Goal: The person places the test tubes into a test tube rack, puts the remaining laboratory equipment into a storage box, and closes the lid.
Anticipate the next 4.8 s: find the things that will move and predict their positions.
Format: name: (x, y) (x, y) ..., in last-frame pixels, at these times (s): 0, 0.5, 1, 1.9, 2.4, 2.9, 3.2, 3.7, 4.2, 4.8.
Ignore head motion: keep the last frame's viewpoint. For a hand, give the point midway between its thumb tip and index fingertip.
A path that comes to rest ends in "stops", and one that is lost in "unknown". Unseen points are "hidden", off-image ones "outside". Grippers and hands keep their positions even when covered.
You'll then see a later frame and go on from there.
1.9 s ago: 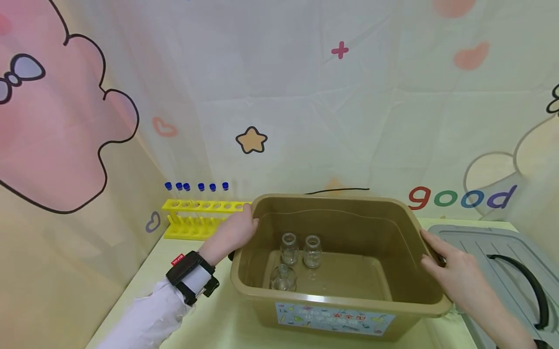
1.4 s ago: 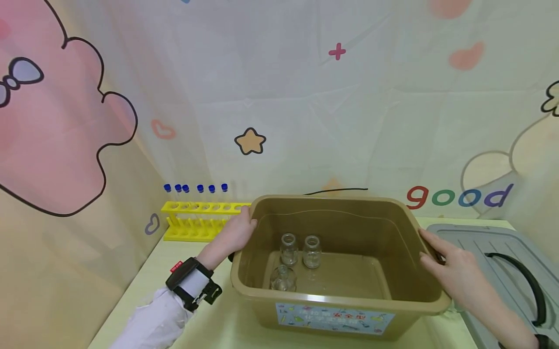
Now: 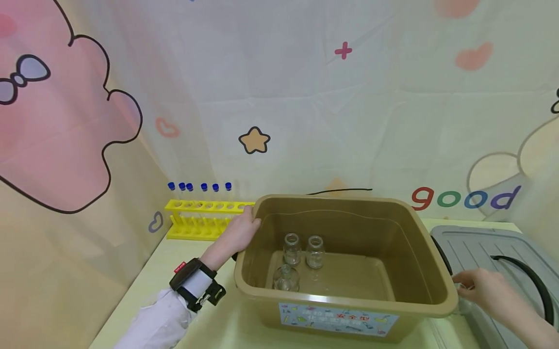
clear glass conical flask: (462, 302) (460, 289) (482, 249) (345, 236) (322, 254) (320, 267) (320, 270) (318, 277) stops
right hand: (443, 279) (454, 274) (476, 232) (346, 223) (323, 243) (320, 256) (321, 260) (320, 265) (318, 269) (319, 242)

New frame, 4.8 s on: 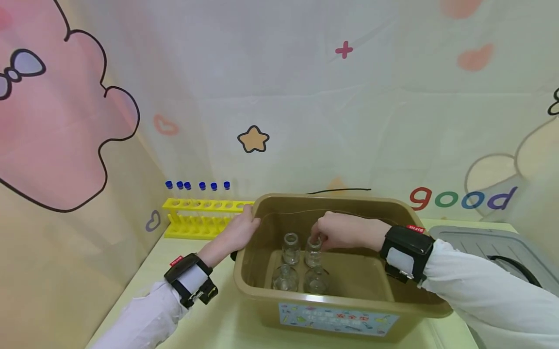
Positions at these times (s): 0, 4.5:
right hand: (319, 242) (458, 238)

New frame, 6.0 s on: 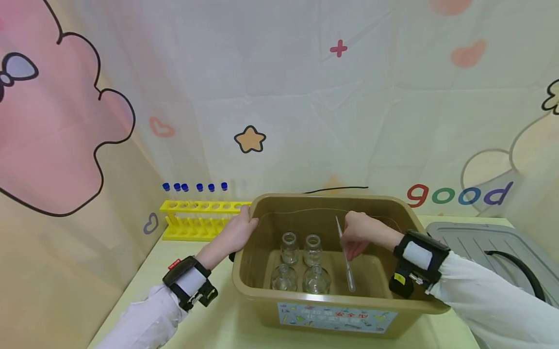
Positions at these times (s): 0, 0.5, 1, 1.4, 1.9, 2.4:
clear plastic dropper: (346, 257) (341, 268) (338, 274) (336, 276) (336, 278) (337, 281)

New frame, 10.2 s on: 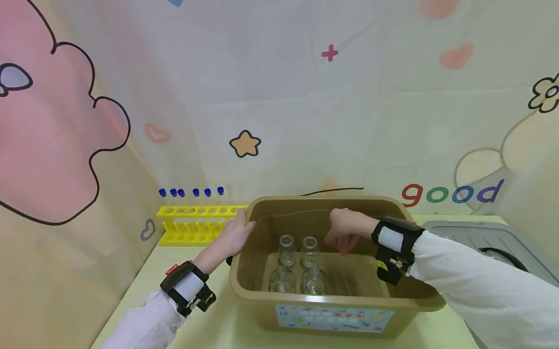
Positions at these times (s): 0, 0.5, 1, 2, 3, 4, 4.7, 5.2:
red plastic spoon: hidden hidden hidden hidden (175, 311) (175, 311) (172, 306) (176, 246)
left hand: (259, 215) (259, 215) (259, 215) (257, 212) (189, 289) (187, 300) (184, 293) (188, 242)
right hand: (333, 238) (357, 193) (400, 195) (390, 212) stops

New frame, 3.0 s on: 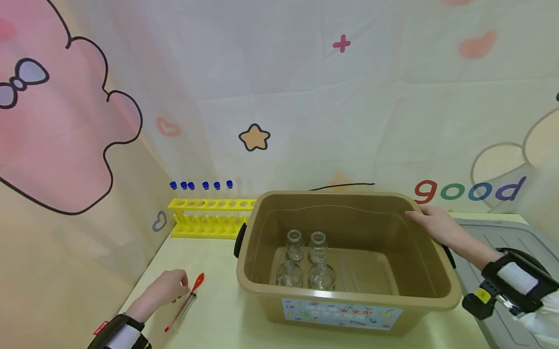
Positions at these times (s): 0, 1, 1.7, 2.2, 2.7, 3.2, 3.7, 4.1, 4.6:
red plastic spoon: (185, 302) (184, 301) (182, 296) (185, 239) (215, 204) (282, 184) (338, 202) (362, 226) (366, 254)
left hand: (198, 280) (197, 291) (193, 284) (197, 235) (225, 205) (288, 190) (340, 204) (362, 225) (364, 248)

